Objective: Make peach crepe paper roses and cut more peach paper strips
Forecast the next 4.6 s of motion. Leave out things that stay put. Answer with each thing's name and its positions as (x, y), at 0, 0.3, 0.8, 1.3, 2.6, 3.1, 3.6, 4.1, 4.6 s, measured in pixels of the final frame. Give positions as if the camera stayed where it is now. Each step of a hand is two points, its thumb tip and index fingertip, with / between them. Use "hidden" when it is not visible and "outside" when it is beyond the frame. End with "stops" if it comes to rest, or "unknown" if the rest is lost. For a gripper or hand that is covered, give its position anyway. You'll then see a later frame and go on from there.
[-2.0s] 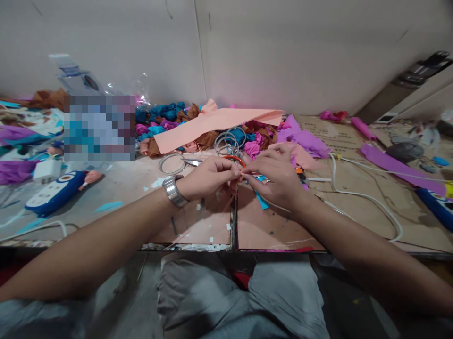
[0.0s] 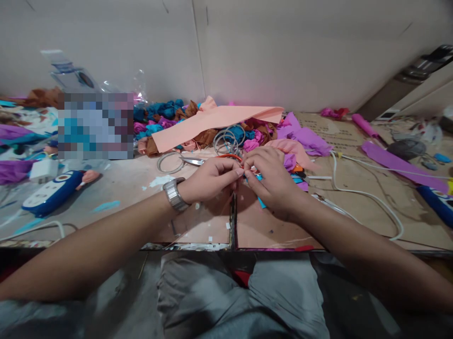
left hand: (246, 171)/(238, 184) (242, 176)/(237, 181) (247, 174)/(237, 187) (244, 175)/(236, 182) (245, 169)/(239, 184) (245, 174)/(239, 180) (245, 166)/(240, 182) (247, 171)/(241, 182) (247, 174)/(246, 174)

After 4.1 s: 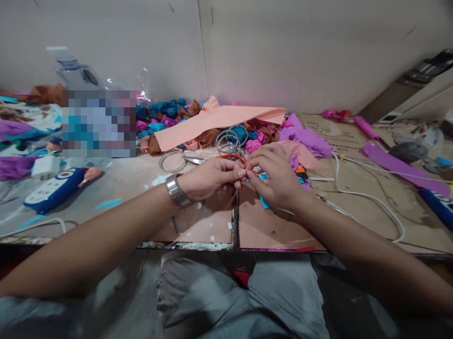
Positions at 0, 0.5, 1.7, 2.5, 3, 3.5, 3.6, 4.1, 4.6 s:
left hand: (251, 171)/(244, 182) (250, 174)/(249, 175) (252, 171)/(250, 170) stops

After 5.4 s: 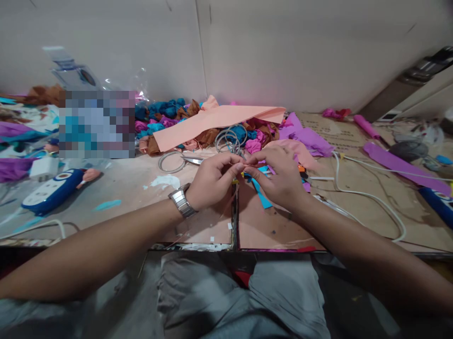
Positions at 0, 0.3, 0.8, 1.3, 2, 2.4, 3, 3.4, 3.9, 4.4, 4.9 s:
left hand: (247, 166)/(244, 172) (247, 165)/(245, 174) (248, 169)/(247, 165) (253, 172)/(249, 168) (253, 173)/(250, 169) (254, 174)/(251, 169) (255, 173)/(249, 172) (251, 170)/(246, 171) stops

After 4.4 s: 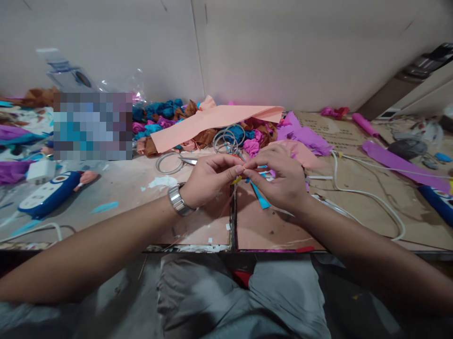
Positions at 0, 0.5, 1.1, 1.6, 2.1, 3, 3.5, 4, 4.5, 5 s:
left hand: (249, 169)/(245, 170) (249, 171)/(245, 171) (249, 173)/(244, 172) (250, 170)/(247, 170) (251, 169)/(245, 171) (248, 179)/(240, 181) (248, 173)/(245, 177) (250, 173)/(248, 178) (248, 170)/(245, 174) (247, 174)/(245, 172)
right hand: (245, 172)/(246, 171) (247, 172)/(246, 172) (244, 174)/(244, 171) (245, 169)/(249, 170) (245, 172)/(246, 170) (243, 181)/(241, 177) (243, 178)/(249, 175) (246, 176)/(249, 172) (247, 172)/(248, 172) (245, 171)/(243, 165)

